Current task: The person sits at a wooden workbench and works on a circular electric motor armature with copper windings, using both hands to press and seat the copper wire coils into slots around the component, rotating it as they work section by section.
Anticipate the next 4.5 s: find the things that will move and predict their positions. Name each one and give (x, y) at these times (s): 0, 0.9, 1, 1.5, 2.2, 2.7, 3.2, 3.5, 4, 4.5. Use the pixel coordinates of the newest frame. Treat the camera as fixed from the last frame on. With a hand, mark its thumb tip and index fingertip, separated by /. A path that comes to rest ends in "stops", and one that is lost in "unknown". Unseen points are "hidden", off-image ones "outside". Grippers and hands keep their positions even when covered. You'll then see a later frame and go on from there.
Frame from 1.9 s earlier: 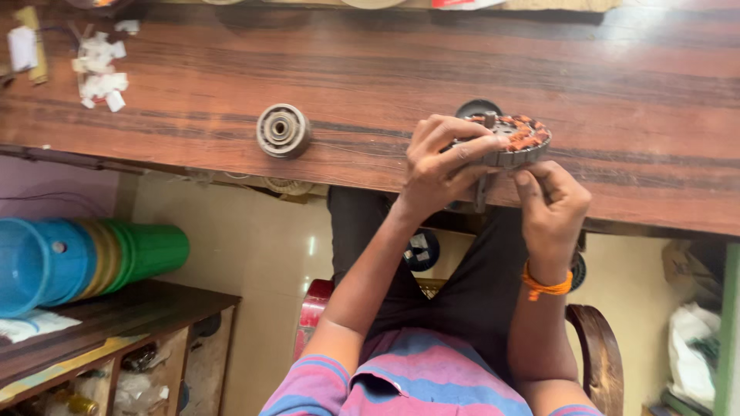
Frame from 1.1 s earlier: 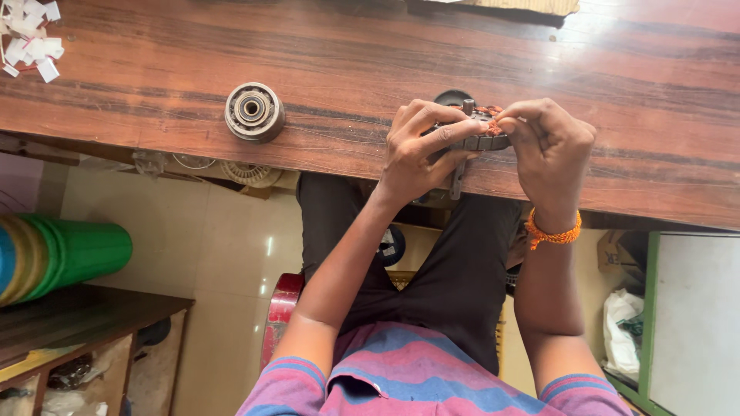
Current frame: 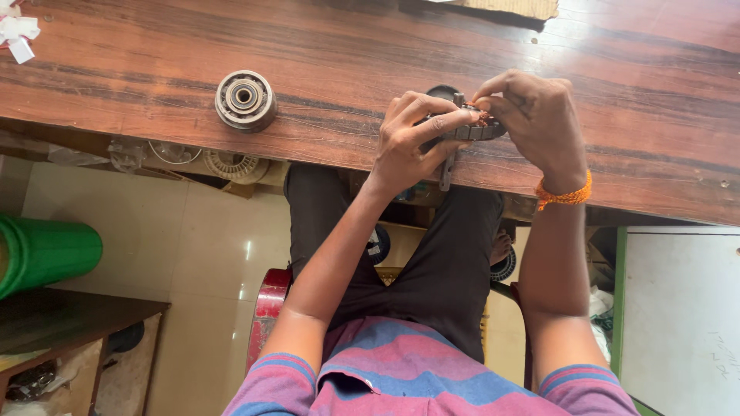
motor armature with copper windings: (460, 120) (459, 121) (460, 120) (462, 121) (455, 123) (463, 121) (451, 107) stops
left hand: (468, 144)/(472, 117) (468, 145)/(463, 114) (466, 147)/(462, 115) (481, 106)/(480, 91) (454, 123)/(458, 117) (473, 157)/(487, 107) (446, 136)/(472, 96) (461, 150)/(470, 88) (460, 373)/(455, 361) (462, 383)/(438, 359)
right hand: (483, 92)/(479, 93) (483, 77)/(483, 78) (482, 76)/(484, 75) (486, 84)/(501, 82) (451, 148)/(455, 151) (475, 139)/(473, 137) (475, 130)/(471, 129) (474, 132)/(471, 125) (481, 140)/(479, 137) (479, 143)/(479, 139)

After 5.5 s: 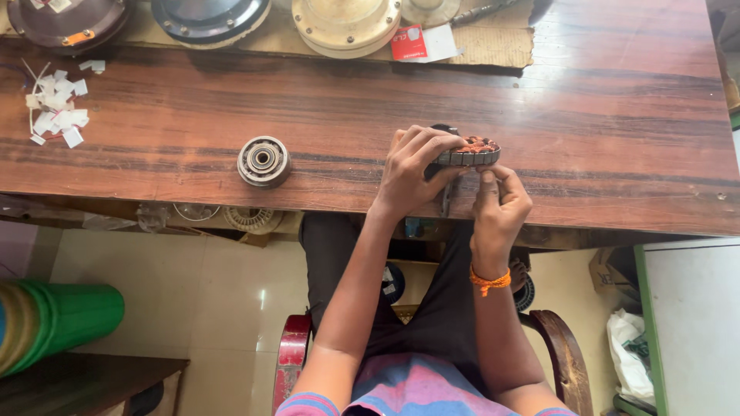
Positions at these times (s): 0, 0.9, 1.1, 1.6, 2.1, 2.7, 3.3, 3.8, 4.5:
left hand: (464, 171)/(458, 144) (467, 170)/(461, 142) (464, 169)/(460, 141) (485, 136)/(469, 135) (460, 142)/(459, 139) (454, 141)/(460, 136) (478, 169)/(474, 145) (481, 175)/(478, 147) (483, 138)/(481, 138)
right hand: (485, 171)/(479, 167) (478, 130)/(482, 130) (476, 124)/(478, 124) (487, 120)/(498, 120) (453, 175)/(460, 178) (484, 165)/(488, 167) (513, 164)/(514, 167) (487, 137)/(492, 139) (479, 127)/(496, 129)

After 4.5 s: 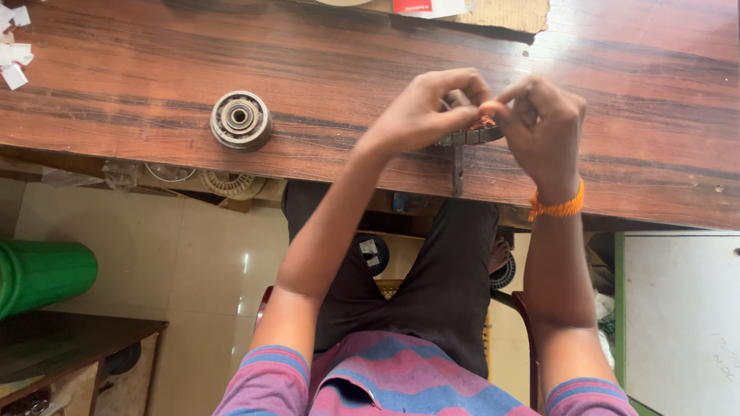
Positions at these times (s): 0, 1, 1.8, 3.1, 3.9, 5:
motor armature with copper windings: (461, 127) (488, 120) (453, 120) (456, 120) (457, 120) (463, 117)
left hand: (487, 111)/(484, 110) (504, 160)/(513, 109) (454, 141)/(469, 110) (456, 143)/(463, 112) (461, 143)/(466, 109) (472, 106)/(475, 98)
right hand: (483, 98)/(501, 101) (507, 137)/(514, 146) (495, 140)/(494, 153) (490, 156)/(478, 165) (499, 135)/(483, 120) (494, 117)/(490, 116)

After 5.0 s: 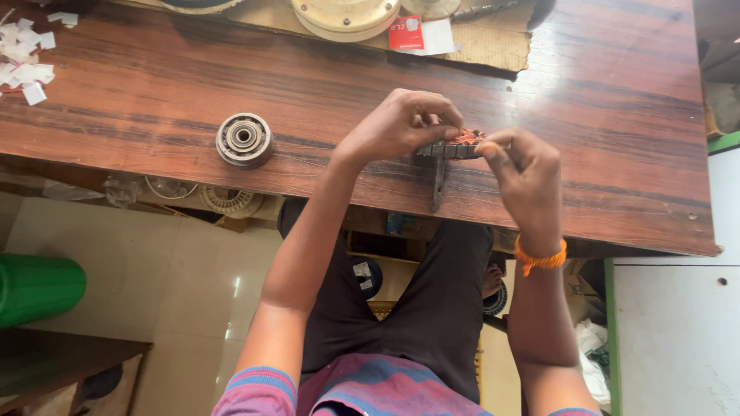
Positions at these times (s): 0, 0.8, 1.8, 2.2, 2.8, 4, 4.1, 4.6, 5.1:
left hand: (459, 132)/(462, 126) (449, 148)/(456, 137) (454, 167)/(456, 135) (460, 164)/(461, 133) (457, 135)/(464, 128) (464, 162)/(469, 136) stops
right hand: (479, 143)/(476, 142) (446, 159)/(448, 173) (482, 139)/(480, 138) (471, 125)/(482, 122) (473, 150)/(480, 154) (496, 169)/(494, 169) (495, 161)/(494, 165) (472, 131)/(478, 128) (477, 111)/(478, 113)

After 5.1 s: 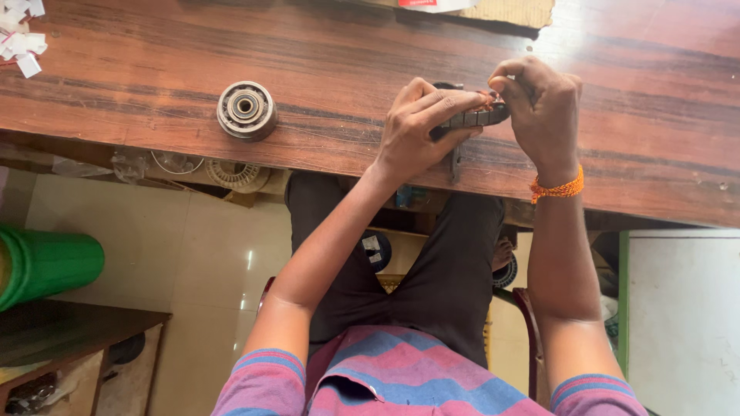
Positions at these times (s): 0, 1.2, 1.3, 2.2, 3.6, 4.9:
left hand: (480, 133)/(482, 98) (464, 107)/(465, 105) (463, 108)/(466, 104) (473, 135)/(477, 102) (462, 103)/(470, 98) (495, 136)/(479, 95)
right hand: (493, 74)/(495, 76) (462, 138)/(468, 145) (458, 140)/(464, 147) (517, 142)/(514, 142) (486, 121)/(490, 129) (503, 138)/(501, 134)

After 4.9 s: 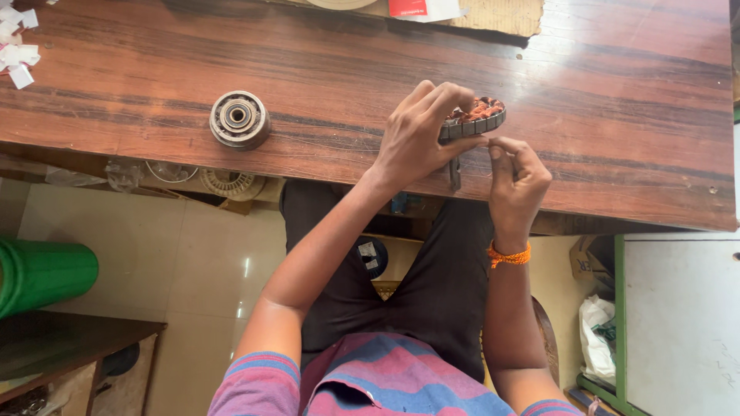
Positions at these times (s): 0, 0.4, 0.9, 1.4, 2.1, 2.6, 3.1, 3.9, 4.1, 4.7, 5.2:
left hand: (486, 142)/(470, 103) (467, 142)/(468, 112) (474, 141)/(466, 114) (477, 99)/(477, 91) (453, 113)/(458, 107) (473, 151)/(481, 113) (462, 143)/(472, 112) stops
right hand: (494, 144)/(492, 140) (509, 122)/(511, 122) (483, 81)/(485, 81) (487, 90)/(503, 95) (451, 150)/(459, 159) (479, 144)/(481, 144) (506, 124)/(506, 124) (495, 111)/(499, 111) (483, 102)/(489, 100) (489, 105)/(500, 101) (477, 92)/(483, 88)

